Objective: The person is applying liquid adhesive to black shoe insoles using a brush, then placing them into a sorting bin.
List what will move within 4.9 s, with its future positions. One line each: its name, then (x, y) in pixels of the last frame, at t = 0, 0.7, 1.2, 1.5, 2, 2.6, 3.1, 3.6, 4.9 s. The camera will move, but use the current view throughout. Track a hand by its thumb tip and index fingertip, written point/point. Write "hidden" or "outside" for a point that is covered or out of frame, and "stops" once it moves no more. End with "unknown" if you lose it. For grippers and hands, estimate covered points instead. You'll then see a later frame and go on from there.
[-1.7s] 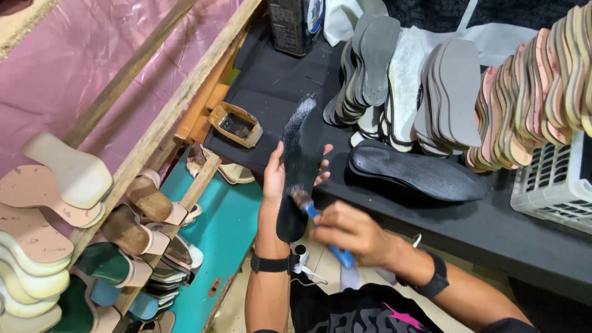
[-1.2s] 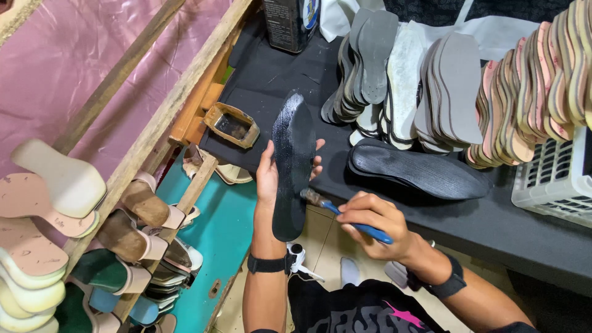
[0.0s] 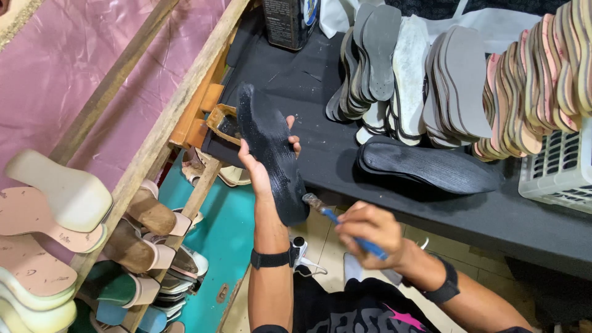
blue-handled glue brush: (340, 223) (350, 225) (360, 228) (365, 242) (377, 190) (383, 216) (366, 254) (382, 195) (337, 227)
black pointed insole: (273, 154) (267, 160) (273, 165) (301, 178) (323, 205) (324, 214) (323, 213) (329, 225) (293, 242)
left hand: (242, 136)/(275, 116) (233, 149)/(262, 122) (241, 155)/(271, 129) (271, 162)/(307, 142) (298, 186)/(338, 177) (302, 185)/(337, 181) (302, 186)/(336, 184) (311, 196)/(339, 192) (286, 207)/(315, 214)
right hand: (340, 235)/(341, 230) (349, 235)/(350, 229) (358, 234)/(358, 230) (365, 250)/(361, 243) (374, 198)/(374, 192) (379, 221)/(377, 216) (362, 268)/(363, 262) (379, 206)/(380, 197) (334, 238)/(331, 231)

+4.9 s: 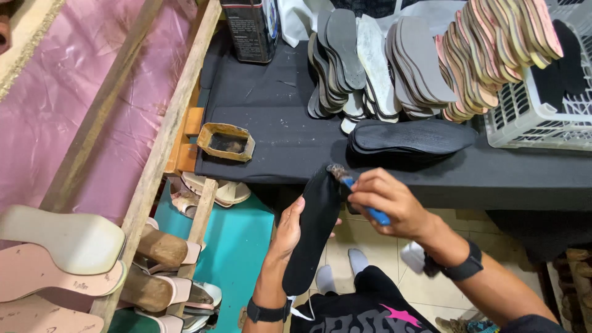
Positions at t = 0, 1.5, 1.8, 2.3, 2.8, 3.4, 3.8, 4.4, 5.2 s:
blue-handled glue brush: (357, 192) (350, 229) (382, 180) (371, 220) (352, 252) (338, 225) (345, 208) (355, 188) (335, 181)
black pointed insole: (314, 228) (317, 229) (328, 230) (328, 224) (322, 218) (318, 208) (317, 211) (315, 220) (308, 219)
left hand: (299, 197)/(326, 198) (301, 200)/(323, 201) (315, 200)/(342, 201) (318, 196)/(346, 209) (308, 189)/(337, 194) (305, 182)/(336, 191) (303, 184)/(332, 187) (304, 192)/(331, 193) (293, 191)/(319, 191)
right hand: (356, 204)/(354, 196) (354, 232)/(352, 229) (379, 182)/(379, 176) (368, 228)/(368, 226) (346, 263)/(346, 257) (339, 250)/(333, 234) (347, 210)/(345, 207) (348, 199)/(348, 195) (334, 185)/(336, 180)

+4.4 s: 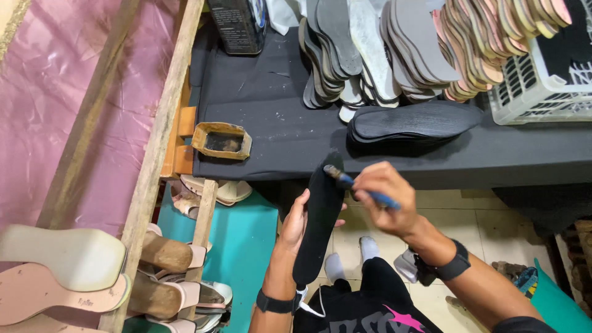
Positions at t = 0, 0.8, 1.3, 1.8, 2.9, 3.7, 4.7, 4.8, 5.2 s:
blue-handled glue brush: (361, 187) (343, 182) (344, 202) (314, 246) (237, 149) (223, 152) stops
black pointed insole: (320, 218) (312, 218) (307, 204) (280, 205) (246, 249) (402, 162) outside outside (590, 38)
left hand: (306, 190)/(334, 190) (295, 190)/(322, 188) (284, 180)/(319, 178) (253, 185)/(283, 178) (211, 238)/(240, 221) (380, 133)/(405, 133) (591, 82)/outside outside (584, 71)/outside
right hand: (354, 196)/(354, 193) (338, 183)/(340, 177) (344, 204)/(342, 200) (309, 259)/(304, 253) (241, 174)/(219, 162) (437, 174)/(428, 161) outside outside outside

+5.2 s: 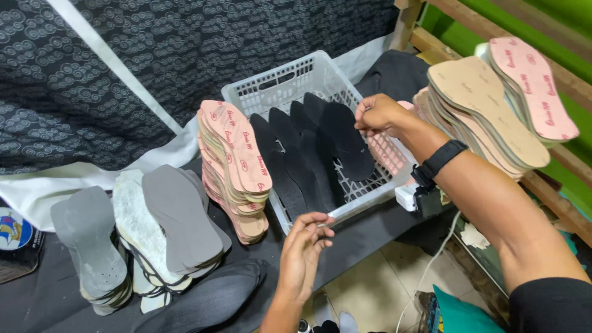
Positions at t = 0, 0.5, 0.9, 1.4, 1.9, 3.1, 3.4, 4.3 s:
black pointed insole: (348, 142) (347, 149) (356, 155) (353, 155) (353, 155) (353, 155) (353, 155) hidden
black pointed insole: (204, 301) (204, 301) (204, 301) (204, 301) (204, 301) (201, 295) (202, 297) outside
left hand: (311, 226)/(323, 218) (303, 223)/(314, 216) (302, 225)/(313, 219) (301, 231)/(312, 226) (251, 283)/(259, 275) outside/(128, 322) outside/(127, 322) outside
right hand: (356, 123)/(358, 118) (355, 135)/(355, 131) (361, 141)/(356, 139) (346, 140)/(344, 138) (353, 220)/(347, 213) (251, 292)/(255, 263) (251, 294)/(257, 266) (179, 306)/(173, 281)

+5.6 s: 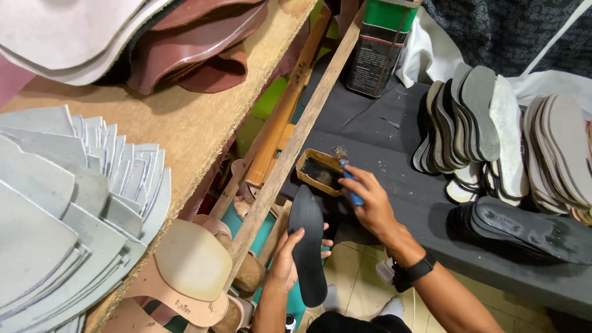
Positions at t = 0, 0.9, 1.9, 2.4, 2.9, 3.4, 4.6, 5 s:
blue-handled glue brush: (349, 177) (343, 180) (356, 182) (423, 204) (486, 239) (538, 301) outside outside
black pointed insole: (308, 244) (305, 238) (318, 239) (371, 243) (457, 270) (521, 300) outside outside
left hand: (300, 229)/(313, 219) (294, 218)/(310, 210) (292, 218)/(322, 210) (342, 216)/(376, 214) (424, 232)/(455, 235) (478, 250)/(509, 257) (478, 276)/(527, 282) (505, 278)/(540, 285)
right hand: (346, 192)/(341, 180) (338, 186)/(340, 178) (355, 185)/(355, 179) (439, 209)/(437, 200) (510, 250)/(521, 243) (583, 327)/outside outside outside

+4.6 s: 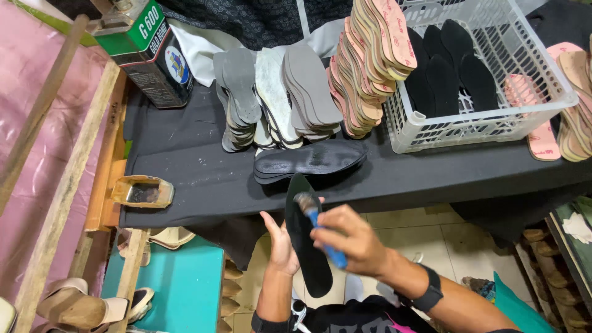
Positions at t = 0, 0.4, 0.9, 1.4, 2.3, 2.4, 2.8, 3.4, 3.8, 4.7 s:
blue-handled glue brush: (320, 229) (332, 200) (303, 253) (297, 258) (293, 252) (288, 237) (286, 284) (294, 255) (308, 224) (301, 265)
black pointed insole: (307, 235) (302, 233) (293, 223) (290, 220) (279, 213) (279, 210) (268, 207) (264, 197) (272, 202) (257, 200)
left hand: (259, 213)/(310, 197) (268, 205)/(308, 196) (268, 194)/(299, 191) (267, 188)/(298, 182) (259, 178)/(292, 176) (259, 176)/(292, 173) (244, 173)/(279, 167) (235, 170)/(269, 159) (246, 175)/(278, 164) (228, 178)/(256, 163)
right hand: (318, 244)/(315, 230) (326, 211)/(326, 202) (304, 265)/(300, 254) (300, 277)/(293, 264) (291, 268)/(289, 261) (287, 252)/(284, 244) (289, 301)/(280, 291) (296, 262)/(294, 256) (307, 232)/(305, 223) (300, 276)/(298, 269)

